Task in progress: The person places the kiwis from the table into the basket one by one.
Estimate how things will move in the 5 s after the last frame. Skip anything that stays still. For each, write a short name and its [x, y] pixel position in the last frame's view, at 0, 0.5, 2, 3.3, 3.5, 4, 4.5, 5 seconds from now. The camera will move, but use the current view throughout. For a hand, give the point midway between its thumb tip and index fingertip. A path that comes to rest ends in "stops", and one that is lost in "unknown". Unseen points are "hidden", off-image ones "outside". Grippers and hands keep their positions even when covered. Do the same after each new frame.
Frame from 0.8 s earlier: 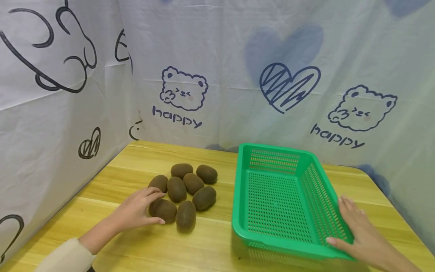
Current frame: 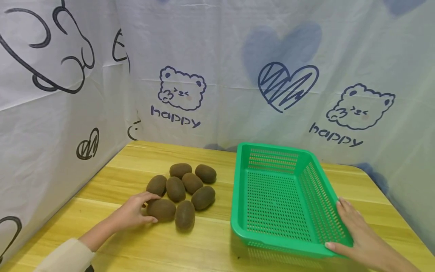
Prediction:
brown kiwi: [161, 210] [157, 203] [203, 190] [255, 193] [263, 204] [265, 220] [262, 222] [256, 221]
left hand: [160, 205] [157, 201] [201, 187] [249, 190] [257, 201] [255, 218] [255, 215] [242, 188]
right hand: [324, 216] [325, 216] [321, 211] stops

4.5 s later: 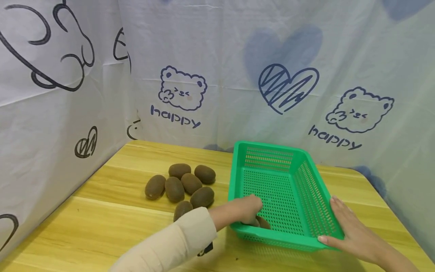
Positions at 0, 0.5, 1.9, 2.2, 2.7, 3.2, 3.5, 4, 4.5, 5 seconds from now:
brown kiwi: [182, 210] [182, 210] [185, 214] [184, 214] [181, 213] [182, 209] [185, 203] [196, 193] [216, 189] [243, 190]
left hand: [255, 216] [242, 189] [188, 206] [186, 206] [182, 209] [184, 205] [185, 200] [194, 190] [214, 185] [240, 186]

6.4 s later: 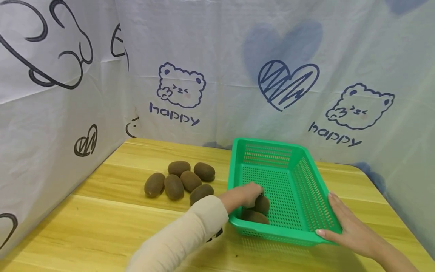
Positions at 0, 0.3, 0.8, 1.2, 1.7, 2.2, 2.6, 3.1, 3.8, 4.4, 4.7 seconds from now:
brown kiwi: [202, 193] [202, 193] [202, 193] [202, 193] [202, 193] [202, 193] [201, 195] [201, 195] [201, 196] [206, 187] [209, 180]
left hand: [255, 196] [262, 187] [250, 169] [232, 171] [214, 178] [201, 190] [199, 192] [198, 193] [199, 192] [202, 184] [205, 177]

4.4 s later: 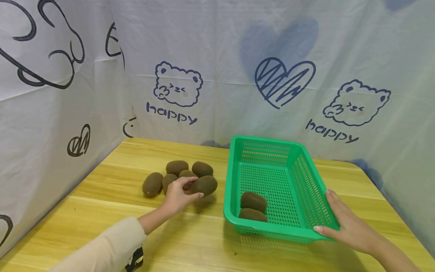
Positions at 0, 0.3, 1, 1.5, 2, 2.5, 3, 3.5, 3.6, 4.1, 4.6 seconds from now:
brown kiwi: [204, 186] [207, 179] [234, 170] [253, 174] [255, 182] [252, 187] [247, 187] stops
left hand: [200, 184] [203, 176] [228, 168] [248, 171] [250, 179] [246, 182] [248, 166] [228, 159] [223, 159] [203, 173] [185, 181]

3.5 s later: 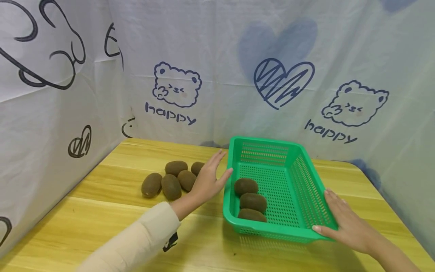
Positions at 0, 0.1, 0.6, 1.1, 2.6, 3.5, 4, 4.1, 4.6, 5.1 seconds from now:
brown kiwi: [171, 187] [171, 187] [171, 187] [171, 187] [172, 184] [174, 184] [184, 183] [188, 182] [210, 181] [233, 183]
left hand: [227, 159] [223, 160] [202, 174] [184, 182] [174, 180] [176, 181] [186, 178] [190, 178] [210, 177] [233, 179]

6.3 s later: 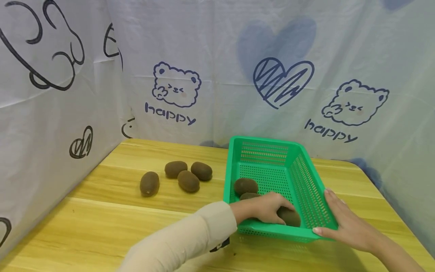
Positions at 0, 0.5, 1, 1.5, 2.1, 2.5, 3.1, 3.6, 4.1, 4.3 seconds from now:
left hand: [286, 214] [281, 217] [277, 196] [250, 180] [204, 174] [192, 173] [191, 175] [188, 178] stops

